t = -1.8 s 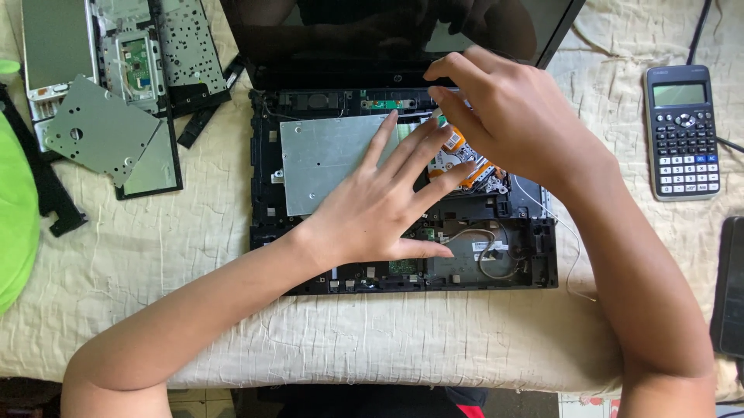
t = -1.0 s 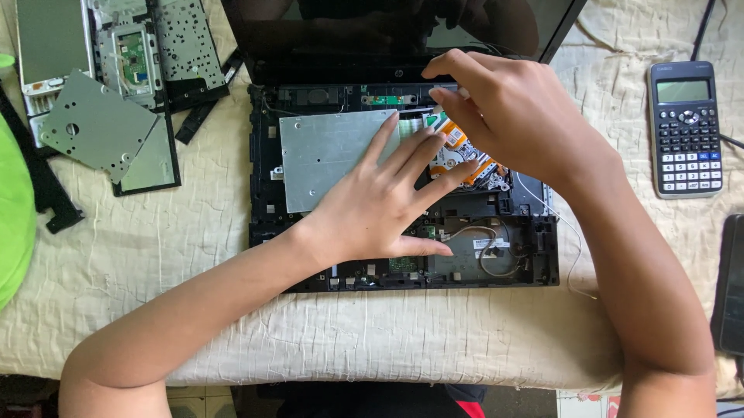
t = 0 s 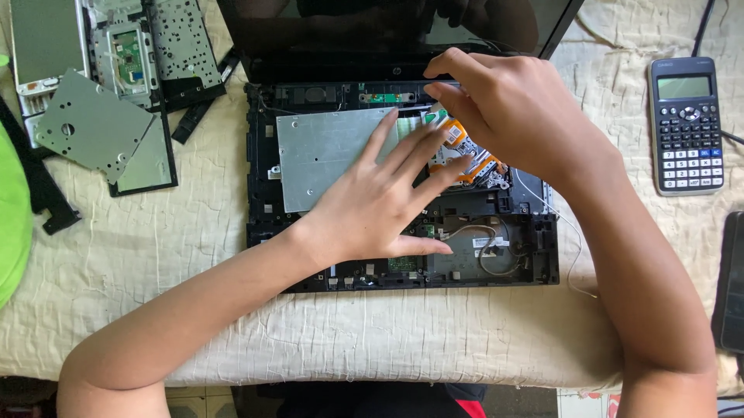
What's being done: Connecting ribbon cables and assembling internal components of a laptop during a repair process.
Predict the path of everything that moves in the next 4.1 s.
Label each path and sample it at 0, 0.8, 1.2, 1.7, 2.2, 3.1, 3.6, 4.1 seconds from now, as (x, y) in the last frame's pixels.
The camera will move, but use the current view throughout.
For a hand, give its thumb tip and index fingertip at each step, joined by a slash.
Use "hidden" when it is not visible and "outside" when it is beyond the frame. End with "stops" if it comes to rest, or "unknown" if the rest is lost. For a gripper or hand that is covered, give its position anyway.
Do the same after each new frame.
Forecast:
small silver screwdriver: hidden hidden (591, 82) (527, 145) (522, 138) hidden hidden hidden
left hand: (456, 248)/(470, 152) (456, 252)/(470, 152) (463, 248)/(464, 141) (459, 241)/(459, 174) stops
right hand: (436, 90)/(441, 73) (437, 93)/(440, 74) (576, 63)/(596, 81) (521, 136)/(509, 112) (505, 126)/(491, 108) (484, 131)/(482, 114) (495, 143)/(505, 137) (492, 136)/(495, 128)

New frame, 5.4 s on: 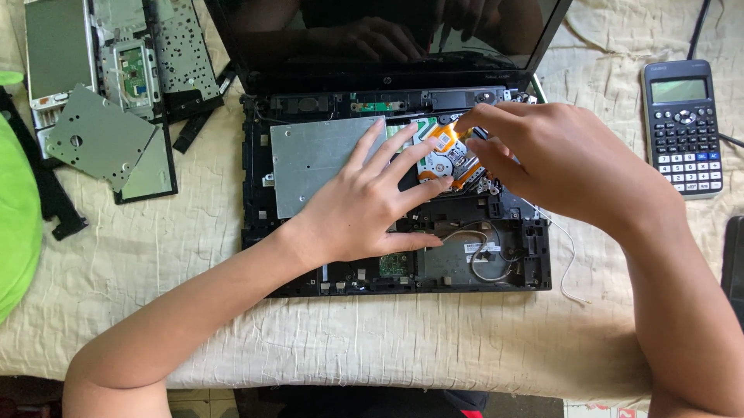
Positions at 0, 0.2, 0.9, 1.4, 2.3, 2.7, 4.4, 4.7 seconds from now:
right hand: (483, 146)/(472, 130) (481, 145)/(467, 126) (464, 135)/(470, 133) (467, 138)/(466, 120) (471, 134)/(478, 134) (468, 138)/(465, 121) (478, 167)/(455, 135) (482, 168)/(460, 134)

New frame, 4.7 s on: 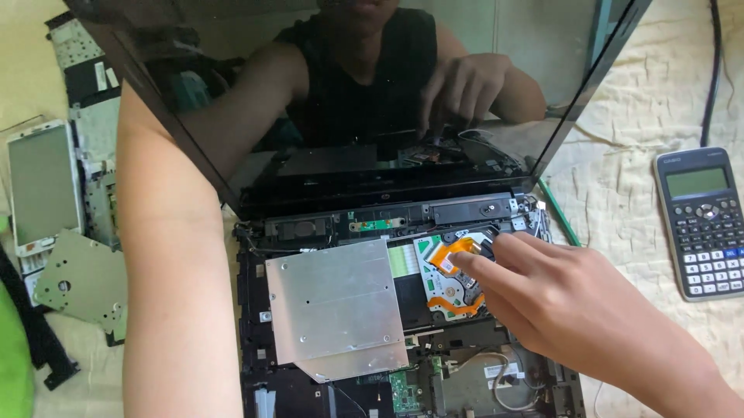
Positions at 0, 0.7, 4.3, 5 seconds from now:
right hand: (492, 291)/(466, 256) (494, 295)/(461, 265) (482, 267)/(475, 250) (490, 276)/(474, 252)

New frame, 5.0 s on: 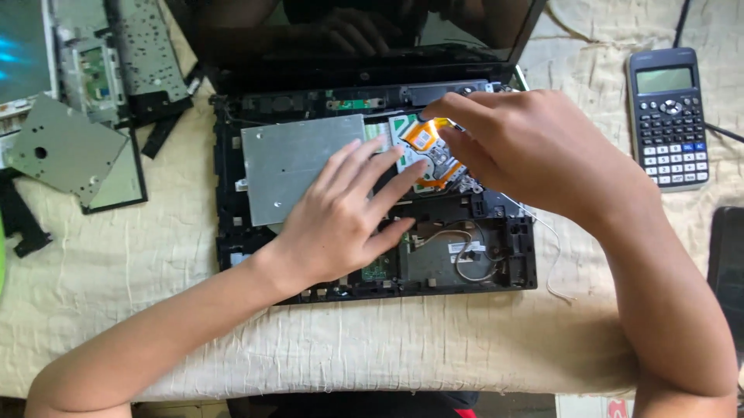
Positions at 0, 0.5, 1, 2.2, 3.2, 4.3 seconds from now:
right hand: (455, 135)/(441, 110) (438, 145)/(431, 131) (443, 147)/(433, 135) (439, 160)/(421, 131) (447, 160)/(416, 136) (451, 163)/(406, 118)

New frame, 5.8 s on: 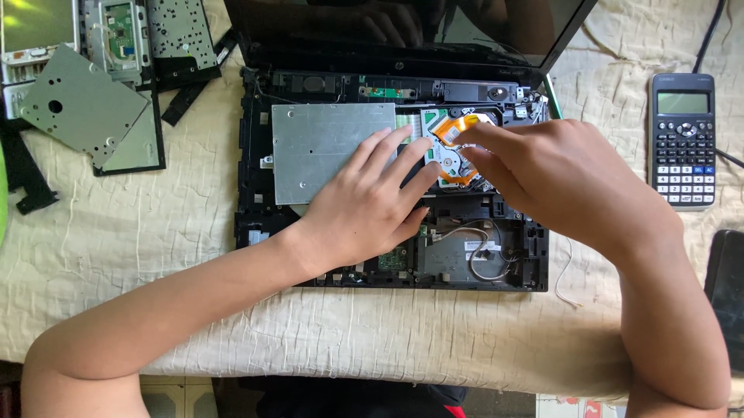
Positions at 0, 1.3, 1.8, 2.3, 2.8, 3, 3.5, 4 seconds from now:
left hand: (422, 204)/(433, 163) (421, 208)/(439, 160) (411, 176)/(434, 156) (405, 193)/(434, 164) (414, 199)/(439, 161) (411, 201)/(437, 166) (430, 196)/(450, 162) (431, 208)/(449, 168)
right hand: (475, 155)/(470, 140) (479, 172)/(451, 133) (483, 166)/(454, 131) (484, 180)/(459, 148) (478, 184)/(456, 147) (461, 181)/(456, 157) (725, 262)/(717, 266) (696, 324)/(736, 318)

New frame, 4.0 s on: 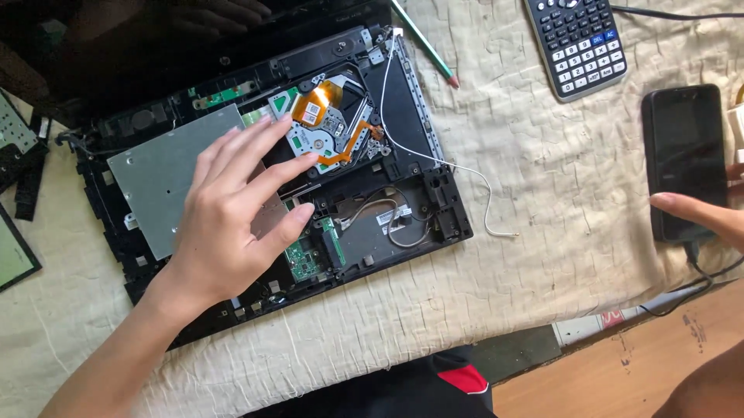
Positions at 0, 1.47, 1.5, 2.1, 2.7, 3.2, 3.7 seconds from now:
black smartphone: (686, 161) (680, 141) (679, 142) (679, 148) (679, 146) (680, 148) (685, 149)
small silver screwdriver: hidden (712, 191) (712, 190) outside outside outside hidden
left hand: (307, 209)/(315, 158) (318, 215)/(312, 153) stops
right hand: (662, 205)/(702, 184) (652, 196)/(742, 138) (653, 197)/(737, 145) (690, 169)/(733, 131) (722, 121)/(725, 123) (727, 119)/(725, 128) (688, 171)/(715, 137)

